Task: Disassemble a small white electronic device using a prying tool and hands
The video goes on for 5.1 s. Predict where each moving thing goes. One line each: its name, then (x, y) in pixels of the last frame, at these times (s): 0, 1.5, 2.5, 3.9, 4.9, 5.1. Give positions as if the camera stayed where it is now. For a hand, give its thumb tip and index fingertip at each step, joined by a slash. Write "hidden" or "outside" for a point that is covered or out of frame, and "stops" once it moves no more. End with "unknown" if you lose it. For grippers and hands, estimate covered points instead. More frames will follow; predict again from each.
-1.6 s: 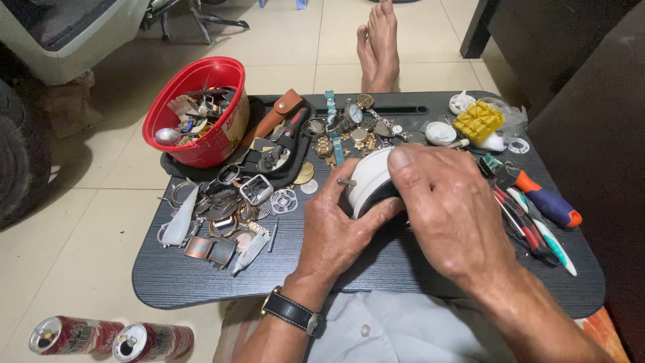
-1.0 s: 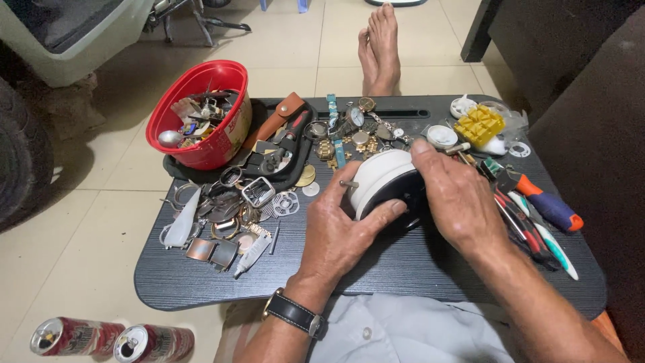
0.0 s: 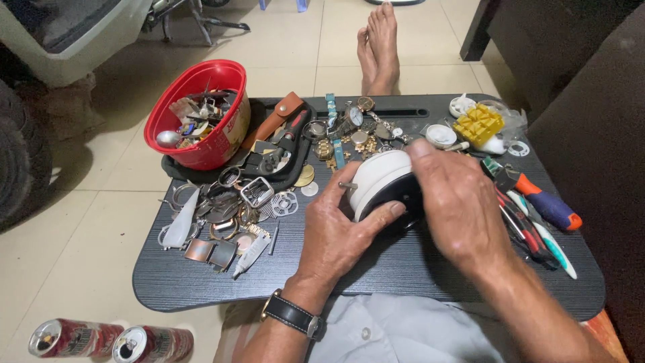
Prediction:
small gray and yellow sandpaper piece: hidden hidden (403, 155) (397, 187) (402, 160) (387, 169)
left hand: (396, 213)/(369, 170) (395, 214)/(357, 180) (387, 220)/(355, 163) (394, 227)/(364, 182) (383, 231)/(366, 184) (384, 235)/(369, 185)
right hand: (423, 148)/(418, 184) (432, 177)/(431, 161) (385, 163)/(398, 151) (408, 203)/(401, 186) (406, 158)/(395, 150) (396, 170)/(391, 161)

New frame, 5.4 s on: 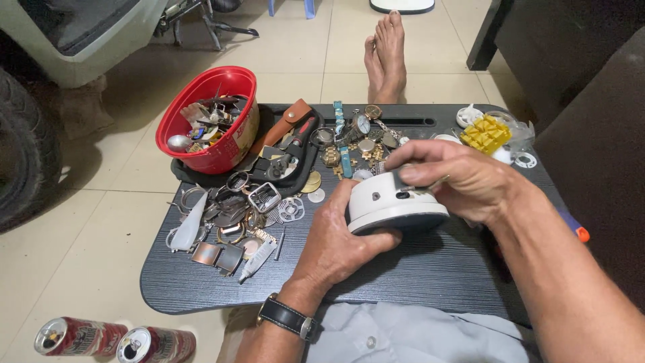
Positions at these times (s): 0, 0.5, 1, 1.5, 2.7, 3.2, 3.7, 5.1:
small gray and yellow sandpaper piece: (401, 177) (389, 173) (402, 168) (420, 173) (397, 162) (402, 169) (391, 175) (398, 156)
left hand: (392, 242)/(376, 191) (392, 241)/(375, 194) (393, 238)/(375, 194) (395, 242)/(378, 196) (409, 238)/(382, 192) (405, 236)/(379, 184) (406, 235)/(382, 189) (403, 228)/(376, 190)
right hand: (406, 177)/(390, 164) (396, 173)/(384, 160) (409, 171)/(397, 160) (430, 180)/(409, 157) (409, 161)/(388, 150) (417, 169)/(389, 161) (399, 171)/(372, 149) (412, 158)/(399, 151)

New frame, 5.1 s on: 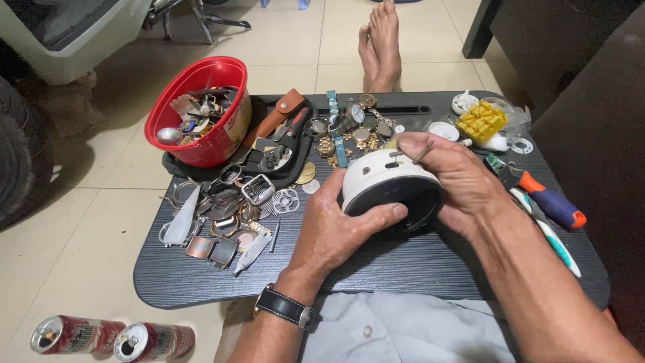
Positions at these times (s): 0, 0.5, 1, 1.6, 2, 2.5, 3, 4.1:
round white clock with black back: (392, 192) (392, 190) (390, 192) (386, 190) (385, 190) (384, 190) (379, 187) (379, 201)
small gray and yellow sandpaper piece: (393, 144) (417, 151) hidden hidden hidden hidden hidden hidden
left hand: (398, 216)/(371, 179) (398, 214)/(371, 181) (395, 211)/(371, 181) (397, 210)/(370, 178) (398, 213)/(370, 179) (396, 211)/(370, 181) (396, 213)/(370, 180) (377, 197)/(364, 168)
right hand: (407, 146)/(394, 140) (424, 160)/(412, 150) (426, 164)/(410, 151) (421, 174)/(417, 164) (415, 181)/(416, 165) (417, 186)/(409, 167) (394, 188)/(389, 170) (415, 169)/(401, 153)

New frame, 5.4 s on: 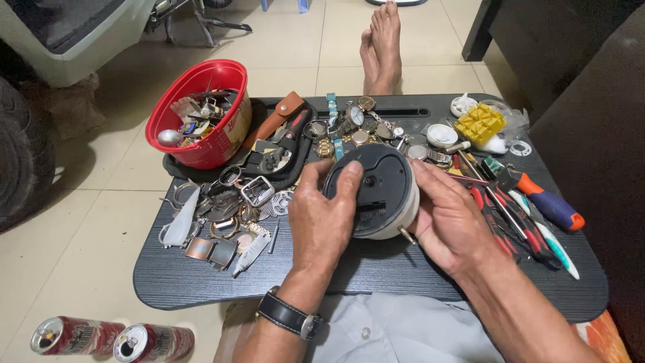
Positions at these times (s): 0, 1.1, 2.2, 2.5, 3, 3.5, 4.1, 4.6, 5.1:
small gray and yellow sandpaper piece: hidden hidden hidden (407, 163) (407, 158) (407, 152) (410, 153) (395, 167) (379, 183)
left hand: (359, 166)/(336, 165) (360, 159)/(354, 191) (384, 227)/(342, 173) (384, 228)/(351, 184) (381, 226)/(351, 187) (379, 227)/(352, 183) (379, 227)/(350, 183) (379, 226)/(348, 185) (373, 223)/(350, 189)
right hand: (419, 165)/(404, 160) (431, 175)/(424, 175) (422, 174)/(429, 166) (415, 177)/(407, 167) (419, 174)/(406, 160) (416, 174)/(408, 154) (403, 168)/(414, 149) (409, 181)/(408, 160) (376, 222)/(378, 179)

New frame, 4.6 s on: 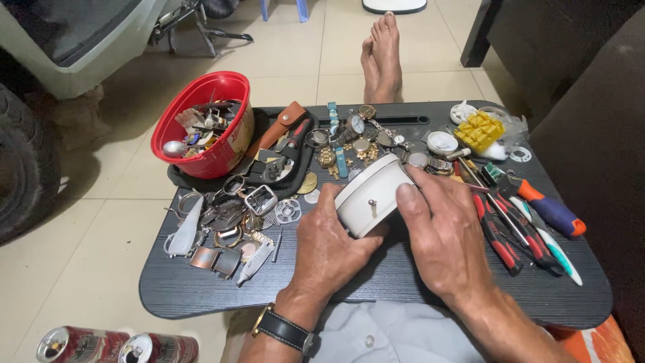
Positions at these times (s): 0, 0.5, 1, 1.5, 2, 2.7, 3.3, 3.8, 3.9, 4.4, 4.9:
small gray and yellow sandpaper piece: (394, 178) (378, 195) (378, 194) (378, 194) (379, 193) (385, 186) (390, 179) (394, 161) (395, 158) (408, 169) (412, 176)
right hand: (407, 192)/(407, 171) (375, 234)/(377, 191) (401, 199)/(406, 172) (384, 209)/(392, 170) (380, 225)/(376, 185) (389, 199)/(399, 163) (380, 208)/(391, 166) (381, 186)/(398, 158) (381, 161)/(394, 150) (411, 177)/(406, 168) (419, 194)/(417, 180)

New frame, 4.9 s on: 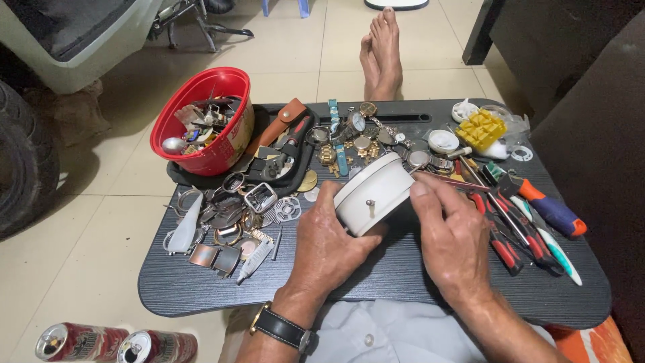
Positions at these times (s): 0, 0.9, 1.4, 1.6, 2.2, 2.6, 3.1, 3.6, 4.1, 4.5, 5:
small gray and yellow sandpaper piece: (413, 173) (416, 175) (421, 183) (420, 181) (396, 170) (418, 158) (406, 149) hidden hidden hidden hidden
right hand: (420, 191)/(417, 177) (422, 179)/(415, 175) (428, 175)/(426, 181) (422, 171)/(423, 182) (401, 180)/(401, 172) (401, 166)/(395, 166) (392, 154)/(397, 174) (392, 161)/(388, 175) (414, 154)/(416, 201) (379, 191)/(371, 163) (394, 185)/(387, 148)

